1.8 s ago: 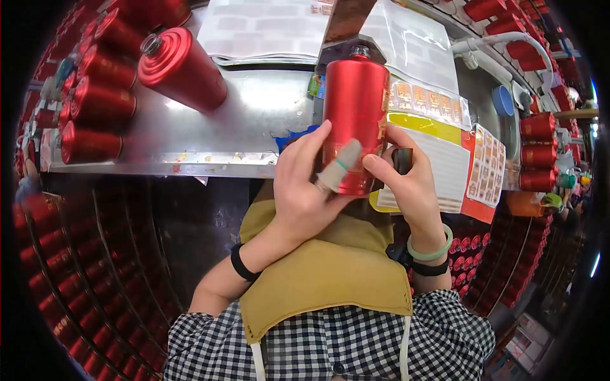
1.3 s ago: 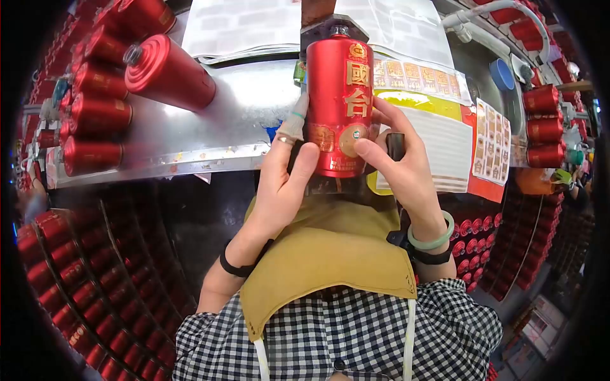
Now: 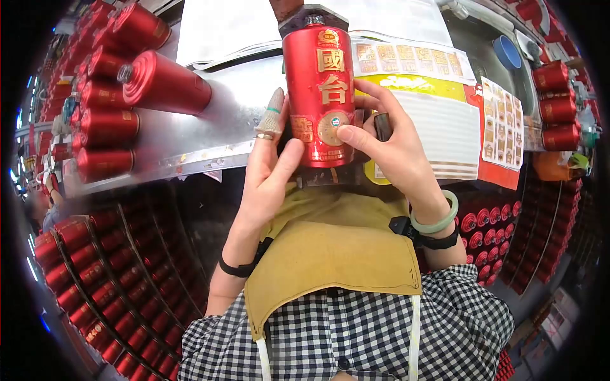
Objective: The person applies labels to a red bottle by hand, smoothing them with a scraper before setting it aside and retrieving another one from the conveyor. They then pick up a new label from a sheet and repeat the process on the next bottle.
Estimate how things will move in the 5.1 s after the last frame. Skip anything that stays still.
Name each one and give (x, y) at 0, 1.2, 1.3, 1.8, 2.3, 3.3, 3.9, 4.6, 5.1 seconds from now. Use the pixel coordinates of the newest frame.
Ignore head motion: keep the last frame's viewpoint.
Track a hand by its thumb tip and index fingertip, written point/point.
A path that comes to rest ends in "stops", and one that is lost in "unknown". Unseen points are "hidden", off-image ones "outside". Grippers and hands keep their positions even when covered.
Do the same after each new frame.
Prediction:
left hand: (305, 145)/(282, 94) (322, 158)/(312, 139) (321, 158)/(315, 143) (306, 135)/(287, 89) (300, 137)/(281, 93) (334, 158)/(309, 111) (326, 162)/(286, 98) (310, 130)/(281, 74) (316, 127)/(284, 73)
right hand: (338, 131)/(352, 85) (347, 131)/(358, 94) (348, 132)/(359, 97) (339, 147)/(348, 106) (336, 147)/(343, 104) (349, 126)/(353, 114) (348, 128)/(350, 117) (353, 130)/(350, 118) (353, 126)/(353, 112)

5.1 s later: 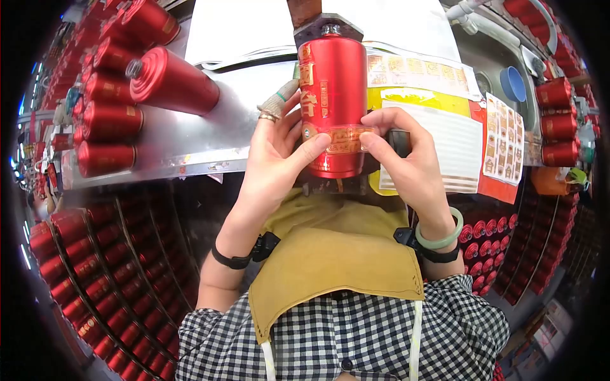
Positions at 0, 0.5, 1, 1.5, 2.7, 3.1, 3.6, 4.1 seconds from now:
dark flat scraper: (397, 143) (396, 142) (395, 136) (391, 133) (391, 142) (389, 136) (390, 142) (408, 119)
left hand: (329, 138)/(299, 82) (332, 140)/(299, 82) (330, 139)/(304, 79) (331, 138)/(306, 79) (334, 162)/(300, 108) (347, 169)/(358, 127) (329, 166)/(327, 141) (335, 163)/(295, 103)
right hand: (365, 139)/(364, 125) (363, 139)/(362, 126) (363, 138)/(368, 110) (358, 133)/(362, 100) (397, 130)/(398, 113) (396, 126)/(396, 108) (394, 132)/(395, 118) (412, 122)/(412, 92)

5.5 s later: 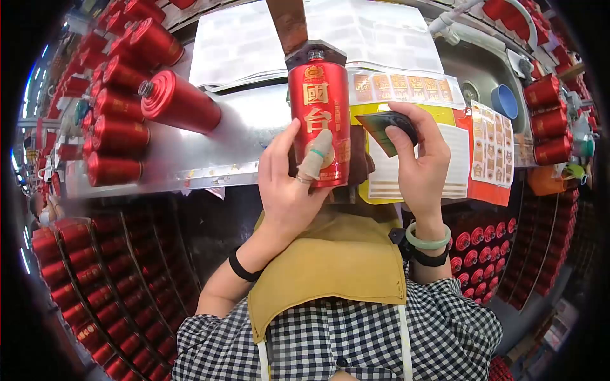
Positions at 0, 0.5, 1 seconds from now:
dark flat scraper: (386, 130) (357, 63) (367, 102)
right hand: (392, 129)/(394, 105) (368, 72)/(360, 57) (372, 117)/(364, 98)

